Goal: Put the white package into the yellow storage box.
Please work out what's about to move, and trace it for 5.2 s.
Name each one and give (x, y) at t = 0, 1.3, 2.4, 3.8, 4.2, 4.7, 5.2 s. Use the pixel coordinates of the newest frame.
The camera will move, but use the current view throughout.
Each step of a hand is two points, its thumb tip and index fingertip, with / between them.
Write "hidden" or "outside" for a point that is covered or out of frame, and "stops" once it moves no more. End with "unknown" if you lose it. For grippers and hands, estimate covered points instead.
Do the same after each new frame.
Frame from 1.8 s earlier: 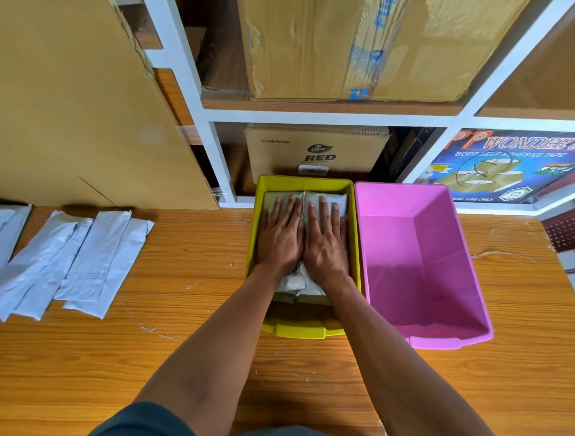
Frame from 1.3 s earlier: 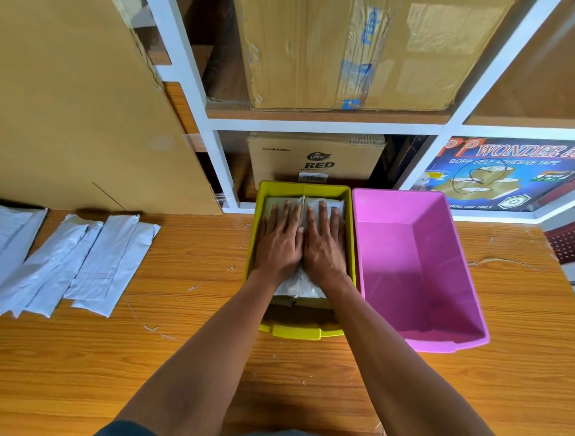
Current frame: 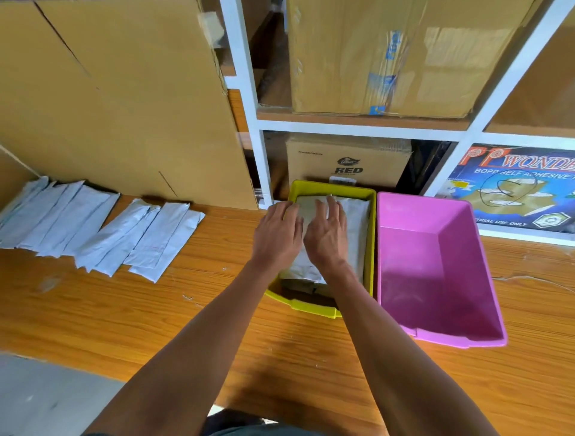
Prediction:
white package: (112, 231) (112, 231) (118, 229) (117, 222) (124, 227) (164, 256) (233, 277)
white package: (158, 235) (158, 235) (155, 233) (157, 231) (160, 240) (201, 278) (280, 313)
left hand: (298, 220)/(296, 208) (125, 234)/(125, 223) (125, 225)/(130, 203) (126, 221)/(131, 196) (133, 226)/(137, 198) (177, 257)/(186, 225) (248, 276)/(257, 241)
right hand: (318, 220)/(320, 202) (153, 238)/(159, 222) (136, 235)/(160, 222) (143, 231)/(160, 210) (142, 237)/(162, 217) (180, 269)/(206, 246) (254, 298)/(290, 277)

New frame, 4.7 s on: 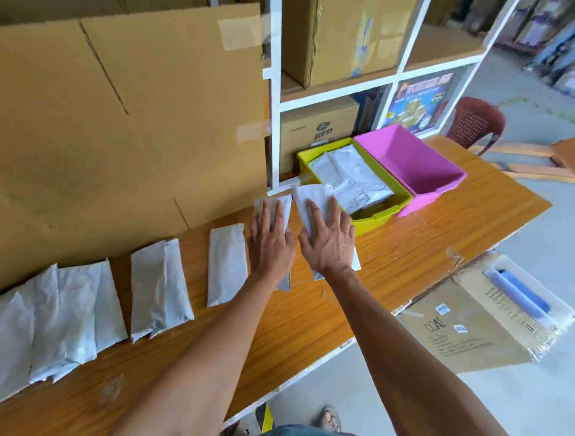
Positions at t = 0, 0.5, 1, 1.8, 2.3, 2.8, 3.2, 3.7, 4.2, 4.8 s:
white package: (272, 241) (352, 211) (349, 175) (343, 176) (344, 175) (338, 181) stops
white package: (323, 229) (395, 209) (383, 173) (368, 166) (365, 168) (359, 175) (358, 176) (360, 173) (354, 179) (358, 171)
left hand: (287, 232)/(278, 204) (357, 204)/(348, 178) (354, 169)/(342, 149) (345, 161)/(330, 150) (345, 158)/(330, 146) (342, 166)/(328, 155) (341, 169)/(328, 160) (345, 166)/(331, 157) (344, 172)/(331, 162) (347, 168)/(332, 157)
right hand: (303, 234)/(314, 203) (375, 210)/(386, 184) (368, 171)/(374, 149) (354, 169)/(354, 149) (349, 163)/(344, 146) (343, 176)/(343, 152) (343, 176)/(342, 154) (346, 173)/(346, 152) (342, 182)/(339, 162) (353, 165)/(346, 157)

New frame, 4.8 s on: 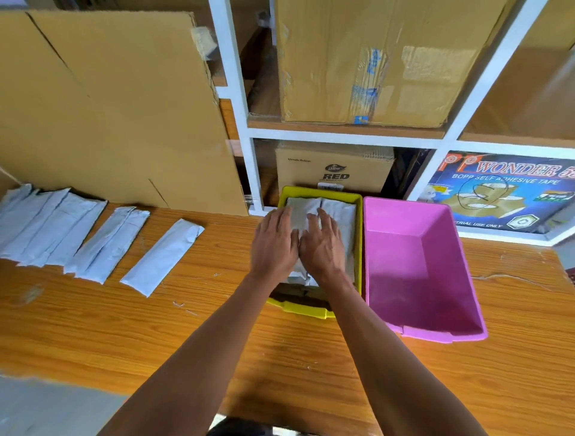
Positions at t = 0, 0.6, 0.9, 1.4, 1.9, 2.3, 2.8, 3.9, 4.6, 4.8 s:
white package: (115, 245) (115, 245) (115, 245) (115, 245) (115, 245) (115, 245) (116, 246) (96, 239) (120, 271) (152, 296)
white package: (163, 256) (163, 256) (163, 256) (163, 256) (163, 256) (157, 257) (149, 264) (121, 263) (147, 307) (177, 342)
left hand: (295, 230)/(287, 209) (169, 279)/(162, 263) (84, 312)/(79, 293) (43, 292)/(42, 278) (83, 246)/(83, 232) (114, 235)/(116, 213) (115, 237)/(124, 219) (96, 237)/(105, 213) (117, 274)/(131, 246) (150, 303)/(166, 273)
right hand: (305, 231)/(312, 216) (205, 278)/(202, 259) (130, 304)/(132, 281) (98, 285)/(108, 266) (126, 249)/(148, 230) (141, 246)/(164, 232) (137, 253)/(157, 235) (115, 256)/(131, 232) (138, 294)/(158, 266) (165, 325)/(190, 296)

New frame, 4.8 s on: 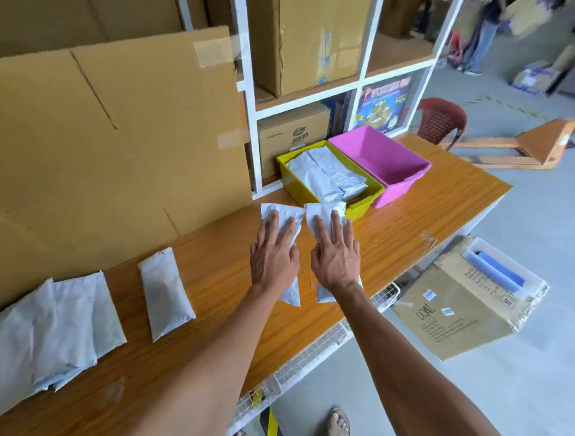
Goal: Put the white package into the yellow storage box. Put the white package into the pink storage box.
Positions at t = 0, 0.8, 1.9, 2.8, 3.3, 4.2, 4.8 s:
white package: (281, 253) (396, 207) (374, 154) (362, 173) (358, 179) (360, 179) (370, 170)
white package: (332, 252) (442, 213) (397, 144) (380, 163) (376, 169) (374, 175) (381, 167)
left hand: (293, 247)/(292, 218) (407, 206)/(408, 183) (378, 142)/(366, 132) (364, 164)/(352, 152) (363, 174)/(350, 165) (363, 172)/(354, 159) (367, 155)/(355, 143)
right hand: (316, 250)/(319, 219) (431, 210)/(436, 186) (384, 143)/(378, 130) (374, 158)/(363, 152) (367, 167)/(361, 154) (366, 171)/(358, 160) (373, 154)/(363, 148)

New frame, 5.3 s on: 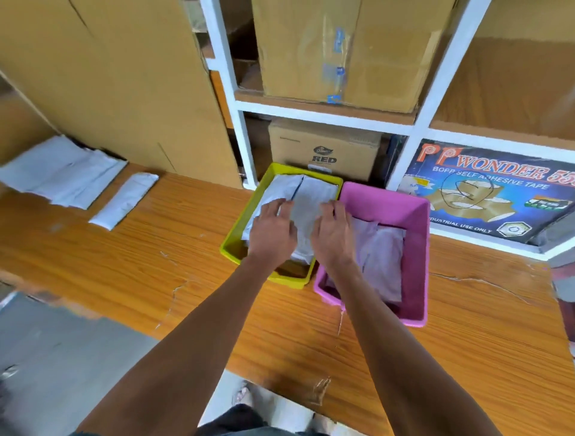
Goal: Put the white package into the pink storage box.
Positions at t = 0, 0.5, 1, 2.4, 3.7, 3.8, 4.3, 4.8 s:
white package: (83, 176) (83, 176) (83, 176) (83, 176) (82, 176) (79, 174) (81, 184) (106, 213)
white package: (124, 200) (124, 200) (124, 200) (141, 208) (146, 211) (142, 209) (135, 210) (157, 248)
left hand: (289, 227)/(288, 206) (167, 254)/(161, 237) (69, 289)/(62, 275) (73, 179)/(81, 168) (82, 176)/(93, 159) (80, 174)/(90, 157) (82, 183)/(94, 165) (109, 215)/(123, 194)
right hand: (322, 219)/(323, 210) (186, 240)/(185, 230) (100, 267)/(100, 258) (98, 183)/(118, 173) (109, 195)/(122, 175) (104, 193)/(117, 172) (96, 193)/(106, 170) (115, 230)/(129, 204)

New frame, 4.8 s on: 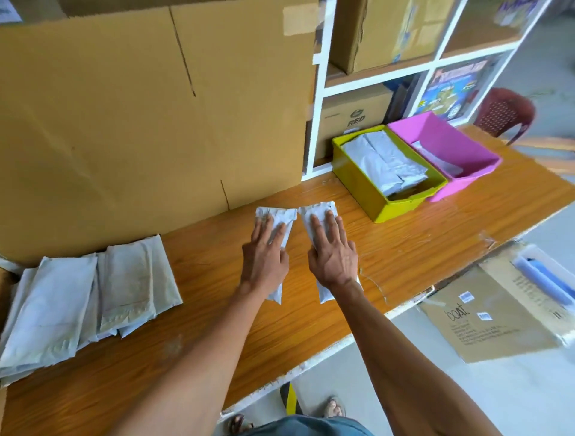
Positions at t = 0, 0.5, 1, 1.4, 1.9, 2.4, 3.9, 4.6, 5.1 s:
white package: (272, 253) (404, 251) (490, 256) (516, 198) (475, 142) (438, 145) (420, 164) (417, 166) (425, 166)
white package: (329, 251) (466, 264) (561, 285) outside (514, 141) (467, 136) (437, 158) (434, 160) (441, 159)
left hand: (284, 250)/(282, 222) (408, 255)/(417, 230) (495, 261)/(506, 239) (521, 202)/(529, 179) (477, 142)/(472, 122) (438, 138)/(424, 126) (424, 156)/(408, 151) (419, 160)/(407, 152) (440, 135)/(425, 124)
right hand: (314, 249)/(316, 215) (444, 262)/(455, 230) (533, 275)/(556, 250) (556, 208)/(574, 184) (495, 140)/(504, 116) (448, 137)/(446, 118) (424, 156)/(417, 142) (423, 158)/(416, 145) (436, 142)/(423, 144)

